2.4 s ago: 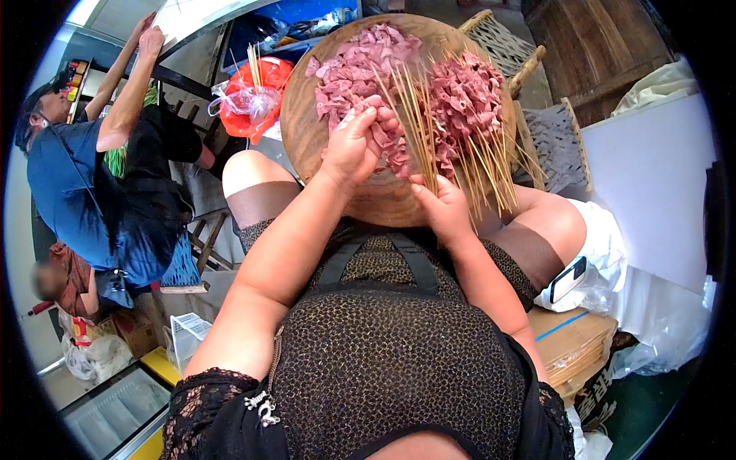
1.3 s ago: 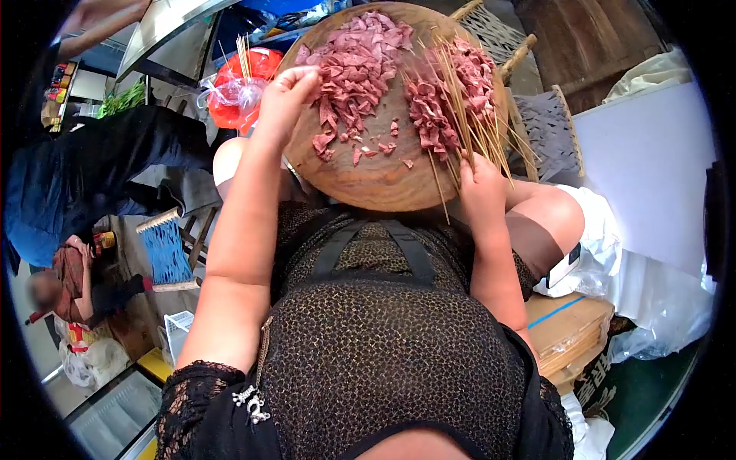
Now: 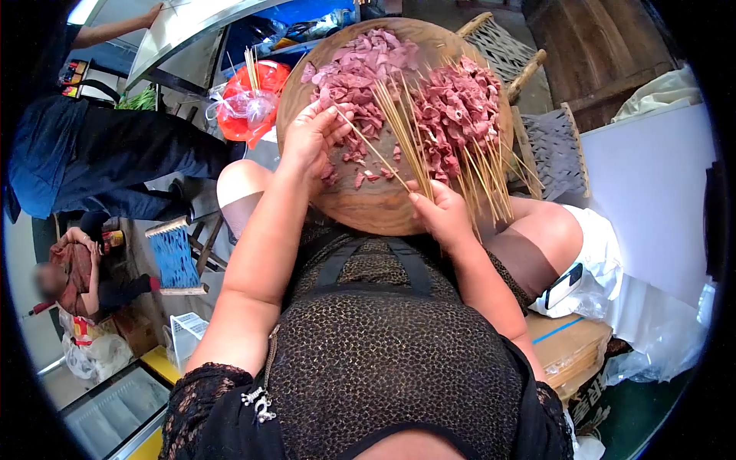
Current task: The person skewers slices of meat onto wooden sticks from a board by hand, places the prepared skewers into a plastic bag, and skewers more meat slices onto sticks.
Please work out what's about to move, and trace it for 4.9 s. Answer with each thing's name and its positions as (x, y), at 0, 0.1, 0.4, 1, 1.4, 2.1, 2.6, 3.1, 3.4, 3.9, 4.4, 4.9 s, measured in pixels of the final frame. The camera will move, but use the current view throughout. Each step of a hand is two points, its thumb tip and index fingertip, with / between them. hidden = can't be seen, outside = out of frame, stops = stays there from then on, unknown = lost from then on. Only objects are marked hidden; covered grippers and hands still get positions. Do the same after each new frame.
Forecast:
bundle of wooden skewers: (407, 138) (407, 138) (407, 141) (414, 141) (419, 138) (419, 138) (416, 137) (425, 135) (422, 133) (413, 137) stops
wooden skewer with meat: (373, 149) (374, 150) (375, 152) (384, 153) (383, 153) (385, 152) (384, 152) (389, 139) (386, 140) (378, 149) (376, 152) (382, 149)
slice of raw meat: (324, 101) (324, 100) (327, 102) (349, 114) (342, 104) (356, 113) (359, 114) (392, 141) (388, 143) (385, 156) stops
slice of raw meat: hidden hidden hidden hidden hidden hidden hidden hidden (327, 127) (338, 124) (334, 107) (347, 111)
left hand: (334, 108)/(338, 103) (332, 106)/(337, 100) (333, 108)/(338, 102) (347, 106)/(358, 107) (333, 97)/(344, 94) (354, 108)/(358, 99) (353, 110)/(358, 102) (349, 138)/(351, 137) (331, 135)/(320, 133) (338, 128)/(344, 121) (328, 104)/(340, 102) (343, 108)/(355, 105)

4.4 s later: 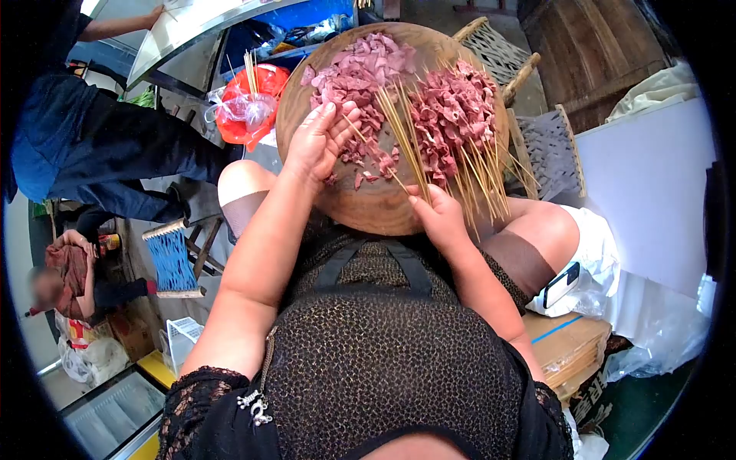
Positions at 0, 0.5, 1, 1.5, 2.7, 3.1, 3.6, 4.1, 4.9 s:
bundle of wooden skewers: (407, 141) (410, 138) (418, 137) (423, 136) (425, 137) (419, 133) (399, 140) (413, 134) (427, 133)
wooden skewer with meat: (375, 152) (381, 149) (385, 149) (387, 146) (387, 155) (380, 144) (371, 151) (376, 140) (388, 133)
slice of raw meat: (383, 160) (387, 156) (389, 155) (391, 150) (389, 153) (387, 151) hidden hidden (399, 156)
slice of raw meat: (335, 108) (347, 111) (350, 99) (357, 102) (362, 106) (364, 118) hidden hidden (381, 120)
left hand: (329, 104)/(340, 103) (343, 109)/(355, 106) (340, 93)/(353, 92) (348, 90)/(365, 90) (366, 114)/(381, 112) (353, 95)/(371, 92) (354, 104)/(362, 103) (367, 110)/(381, 108) (336, 158)/(328, 155)
right hand: (413, 199)/(409, 192) (414, 198)/(410, 191) (417, 196)/(413, 189) (419, 196)/(413, 188) (410, 194)/(405, 185) (406, 191)/(403, 183) (400, 203)/(394, 195) (405, 193)/(399, 184) (415, 190)/(409, 181)

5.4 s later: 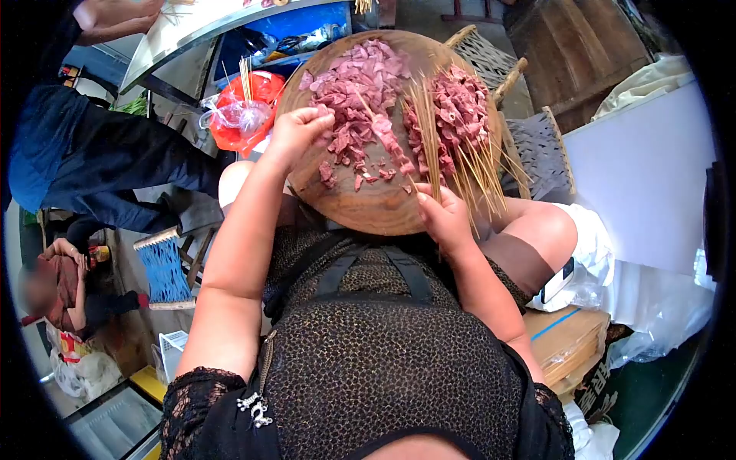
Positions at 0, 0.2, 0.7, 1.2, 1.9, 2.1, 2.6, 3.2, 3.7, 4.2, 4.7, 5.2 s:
bundle of wooden skewers: (428, 138) (411, 142) (411, 145) (415, 146) (434, 141) (436, 152) (435, 150) (423, 139) (385, 124) (403, 144) (390, 146) (373, 148)
wooden skewer with meat: (388, 138) (373, 153) (371, 149) (377, 154) (394, 144) (395, 154) (394, 152) (384, 144) (364, 145) (365, 152) (360, 158) (349, 163)
slice of raw meat: (404, 163) (393, 179) (392, 175) (394, 178) hidden hidden hidden hidden hidden hidden hidden hidden
slice of raw meat: (383, 130) (369, 148) (371, 147) (376, 152) hidden hidden hidden hidden hidden hidden hidden hidden
slice of raw meat: hidden hidden hidden hidden hidden (325, 169) (336, 140) (367, 124) (361, 120) (343, 112) (343, 119) hidden
left hand: (332, 119)/(333, 117) (320, 98)/(332, 96) (318, 94)/(330, 93) (326, 100)/(339, 100) (322, 103)/(329, 100) (328, 155)/(317, 153) (335, 143)/(337, 130) (364, 131)/(372, 118) (359, 118)/(371, 118) (332, 100)/(344, 98) (339, 104)/(345, 101) (332, 100)/(343, 99)
right hand: (422, 195)/(415, 188) (412, 208)/(408, 201) (414, 208)/(409, 201) (413, 210)/(409, 202) (421, 201)/(416, 192) (422, 208)/(417, 198) (421, 205)/(416, 197) (408, 188)/(404, 181) (375, 177)/(371, 171) (394, 198)/(393, 191) (389, 204)/(385, 199) (374, 208)/(370, 204)

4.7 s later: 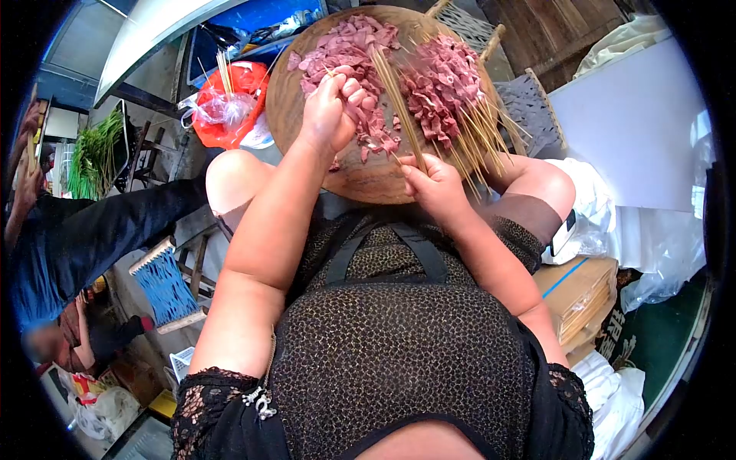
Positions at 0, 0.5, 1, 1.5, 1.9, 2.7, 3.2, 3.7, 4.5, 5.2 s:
bundle of wooden skewers: (399, 110) (383, 113) (466, 108) (482, 121) (400, 117) (420, 112) (421, 110) (422, 113) (419, 112) (427, 96)
wooden skewer with meat: (370, 124) (361, 131) (451, 112) hidden hidden hidden hidden hidden hidden hidden
wooden skewer with meat: hidden hidden hidden hidden hidden (385, 121) (385, 124) (388, 128) (387, 126) (391, 100)
slice of raw meat: hidden hidden hidden (362, 124) (346, 87) (343, 80) (348, 84) (359, 88) (361, 89) (408, 120)
left hand: (343, 72)/(349, 69) (336, 69)/(347, 67) (344, 88)/(345, 83) (358, 124)/(354, 116) (350, 89)/(353, 83) (337, 79)/(342, 76) (345, 81)/(351, 82) (359, 86)/(367, 88) (352, 86)/(362, 80) (345, 84)/(343, 84)
right hand: (405, 168)/(400, 165) (392, 174)/(386, 170) (473, 153)/(468, 149) (480, 153)/(466, 154) (420, 160)/(422, 169) (426, 156)/(420, 152) (426, 155)/(421, 151) (423, 158)/(419, 154) (421, 157)/(415, 153) (423, 140)/(420, 135)

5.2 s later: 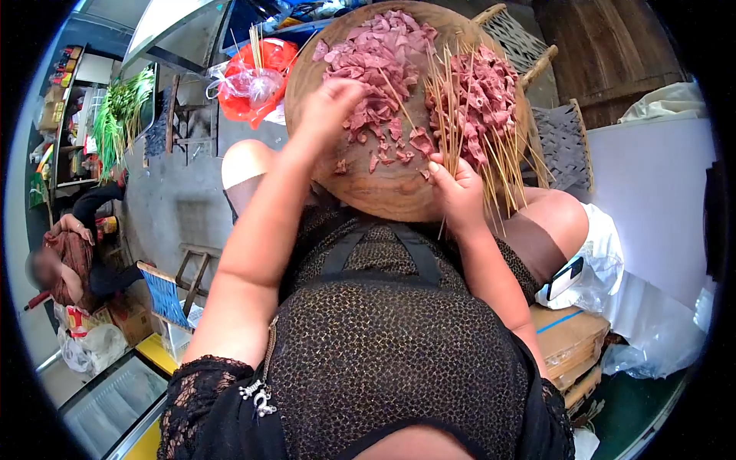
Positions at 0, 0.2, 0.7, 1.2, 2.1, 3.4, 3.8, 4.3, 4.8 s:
bundle of wooden skewers: (447, 118) (439, 119) (420, 128) (423, 129) (431, 129) (454, 122) (444, 130) (428, 132) (429, 132)
wooden skewer with meat: (407, 116) (395, 118) (382, 137) (387, 137) (396, 141) (418, 118) (406, 130) (391, 141) (395, 141)
slice of raw meat: (421, 141) (412, 146) (401, 158) (406, 160) (411, 159) (430, 147) (420, 155) (410, 165) (413, 165)
slice of raw meat: hidden (333, 84) (335, 89) (346, 91) (364, 95) (419, 123) (405, 131) (395, 144) (397, 141)
slice of raw meat: hidden hidden hidden hidden hidden (365, 83) (357, 101) (357, 98) (364, 101)
left hand: (362, 90)/(362, 88) (332, 87)/(319, 86) (330, 88)/(339, 83) (343, 88)/(348, 88) (369, 100)/(370, 94) (358, 91)/(369, 80) (353, 94)/(356, 94) (351, 91)/(354, 87) (360, 95)/(366, 96)
right hand: (432, 166)/(430, 159) (425, 168)/(424, 162) (414, 177)/(412, 172) (418, 179)/(416, 174) (424, 178)/(422, 172) (439, 170)/(437, 164) (431, 176)/(429, 171) (422, 184)/(421, 180) (426, 184)/(425, 179)

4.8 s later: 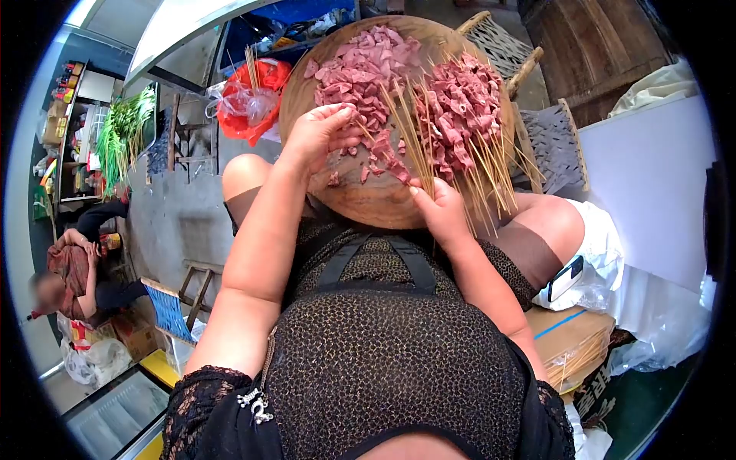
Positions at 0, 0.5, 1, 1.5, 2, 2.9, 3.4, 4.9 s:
bundle of wooden skewers: (415, 140) (417, 141) (423, 136) (423, 133) (412, 141) (440, 139) (431, 138) (426, 164)
wooden skewer with meat: (383, 151) (388, 155) (386, 145) (390, 149) (380, 150) (399, 132) (389, 135) (386, 167)
slice of raw meat: (351, 114) (358, 117) (373, 128) (379, 125) hidden hidden hidden hidden
slice of raw meat: hidden hidden hidden hidden hidden (348, 131) (347, 117) (339, 115)
left hand: (347, 109)/(353, 109) (359, 118)/(366, 119) (372, 141)/(380, 130) (370, 113)/(381, 109) (365, 106)/(372, 104) (345, 133)/(340, 127) (347, 124)/(345, 112) (331, 107)/(340, 100)
right hand: (414, 190)/(414, 185) (416, 190)/(415, 185) (415, 184)/(413, 179) (415, 179)/(410, 172) (406, 191)/(402, 183) (428, 185)/(424, 175) (423, 188)/(418, 181) (422, 216)/(418, 208)

